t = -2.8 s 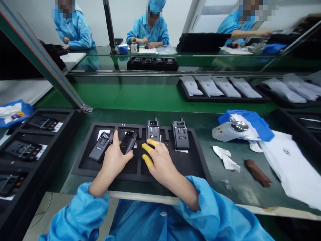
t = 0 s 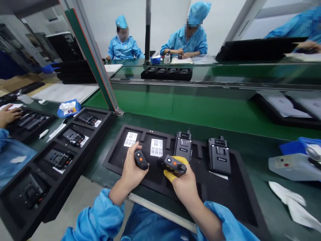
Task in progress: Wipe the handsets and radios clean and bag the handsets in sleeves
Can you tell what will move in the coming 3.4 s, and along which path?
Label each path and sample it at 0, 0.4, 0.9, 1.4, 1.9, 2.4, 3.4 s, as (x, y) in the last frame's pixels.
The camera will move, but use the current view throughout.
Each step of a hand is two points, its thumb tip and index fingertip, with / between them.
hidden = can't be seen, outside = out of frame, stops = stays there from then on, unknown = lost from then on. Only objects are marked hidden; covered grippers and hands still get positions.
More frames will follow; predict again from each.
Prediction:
black handheld radio: (173, 165) (174, 166) (173, 167) (172, 157) (192, 165) (190, 167) (177, 176)
black handheld radio: (140, 159) (145, 160) (144, 160) (135, 148) (144, 155) (155, 158) (150, 169)
left hand: (145, 161)/(139, 144) (149, 162)/(140, 145) (150, 163)/(139, 145) (147, 156)/(132, 140) (135, 159)/(142, 144) (161, 179)/(140, 140) (154, 169)/(153, 155)
right hand: (165, 170)/(170, 160) (165, 170)/(170, 160) (167, 171)/(169, 161) (168, 170)/(173, 154) (195, 165)/(182, 157) (192, 166)/(182, 163) (169, 180)/(173, 169)

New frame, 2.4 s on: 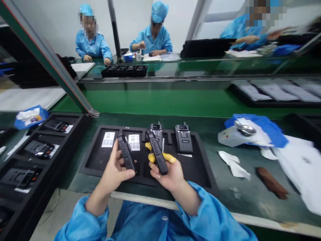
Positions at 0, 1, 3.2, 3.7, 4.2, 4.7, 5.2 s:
black handheld radio: (157, 153) (148, 164) (149, 154) (134, 136) (128, 134) (132, 134) (132, 134)
black handheld radio: (126, 153) (124, 164) (113, 149) (98, 139) (107, 132) stops
left hand: (132, 170)/(114, 138) (129, 163)/(127, 150) (122, 154)/(112, 142) (107, 137)/(97, 131) (113, 127)/(107, 120) (148, 139)/(146, 131) (192, 160)/(188, 154)
right hand: (159, 152)/(151, 151) (142, 169)/(145, 159) (142, 167)/(145, 155) (132, 142)/(135, 133) (127, 140)/(132, 126) unknown

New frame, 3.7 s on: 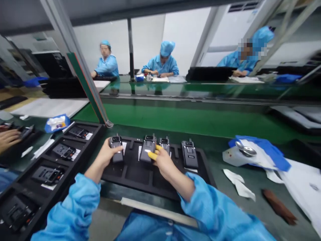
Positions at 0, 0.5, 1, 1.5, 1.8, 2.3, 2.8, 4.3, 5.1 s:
black handheld radio: (189, 154) (189, 154) (189, 154) (189, 154) (189, 154) (189, 154) (189, 154) (194, 179) (195, 179)
black handheld radio: (148, 149) (141, 147) (144, 147) stops
black handheld radio: (116, 149) (122, 143) stops
small white wipe: (244, 189) (244, 189) (244, 189) (244, 189) (248, 194) (303, 176) (242, 178) (205, 168) (205, 166)
left hand: (125, 147)/(116, 141) (128, 139)/(123, 132) (161, 153)/(158, 145) (200, 177)/(196, 171) (201, 166)/(192, 156) (203, 159)/(196, 150) (241, 181)/(248, 179) (194, 184)/(203, 166) (195, 183)/(204, 166)
right hand: (146, 154)/(148, 146) (140, 152)/(145, 140) unknown

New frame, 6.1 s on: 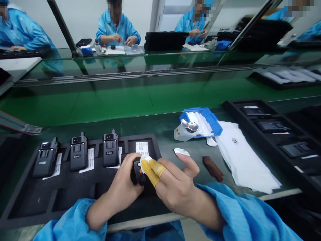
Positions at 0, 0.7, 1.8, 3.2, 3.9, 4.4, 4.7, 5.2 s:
black handheld radio: (139, 171) (139, 172) (138, 175) (136, 143) stops
black handheld radio: (111, 150) (111, 150) (111, 150) (109, 144) (109, 170) (104, 177) stops
small white wipe: (145, 163) (149, 160) (184, 131) (199, 127) (124, 151) (105, 167) (94, 170) (105, 166)
left hand: (135, 180)/(142, 159) (136, 179)/(142, 158) (134, 181)/(141, 160) (135, 144)/(128, 126) (106, 177)/(107, 153) (100, 186)/(102, 161) (100, 187)/(104, 164) (99, 187)/(101, 162)
right hand: (157, 172)/(152, 179) (162, 170)/(158, 180) (195, 139)/(183, 136) (212, 135)/(200, 134) (137, 151)/(124, 152) (115, 167)/(107, 170) (104, 176)/(101, 177) (115, 171)/(111, 178)

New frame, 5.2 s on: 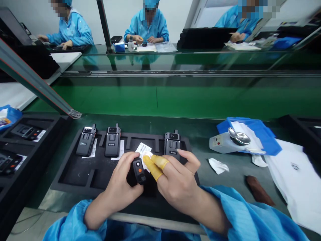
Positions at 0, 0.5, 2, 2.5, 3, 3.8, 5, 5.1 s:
black handheld radio: (137, 171) (136, 173) (142, 146) (140, 140) stops
black handheld radio: (113, 141) (113, 141) (113, 141) (113, 141) (111, 155) (109, 164) stops
small white wipe: (147, 161) (142, 163) (168, 145) (167, 142) (128, 143) (115, 154) (108, 157) (110, 157)
left hand: (134, 179)/(140, 155) (134, 180)/(140, 157) (147, 144)/(136, 123) (120, 136)/(108, 121) (114, 161)/(103, 136) (113, 166)/(110, 148) stops
right hand: (160, 168)/(151, 173) (154, 177)/(149, 184) (183, 152)/(176, 160) (185, 149)/(174, 154) (141, 145)/(127, 144) (124, 154)/(117, 159) (117, 166)/(115, 174) (119, 166)/(117, 176)

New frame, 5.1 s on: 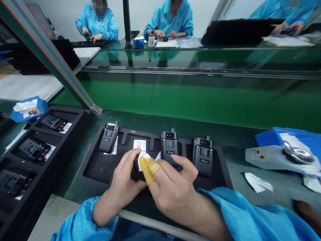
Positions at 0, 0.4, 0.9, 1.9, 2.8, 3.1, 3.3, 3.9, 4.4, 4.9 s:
black handheld radio: (137, 168) (137, 168) (137, 141) (138, 137) stops
black handheld radio: (109, 137) (109, 137) (109, 137) (115, 157) (115, 161) (118, 162) (117, 162) (119, 161) (114, 136) (116, 131)
small white wipe: (143, 160) (141, 161) (160, 147) (127, 145) (111, 152) (119, 153) (117, 152) (128, 153) (169, 195) (166, 196)
left hand: (141, 169)/(142, 151) (139, 170)/(141, 152) (146, 142)/(129, 118) (116, 160)/(113, 143) (116, 165)/(117, 149) (117, 164)/(117, 149) (117, 164)/(117, 150) (119, 163)/(118, 147) (124, 129)/(113, 126) (127, 138)/(124, 135)
right hand: (157, 173)/(151, 183) (157, 171)/(149, 177) (176, 155)/(169, 162) (145, 147)/(131, 146) (119, 160)/(119, 166) (128, 161)/(129, 175) (126, 159)/(127, 169) (138, 158)/(134, 171) (179, 202)/(169, 200) (170, 199)/(162, 190)

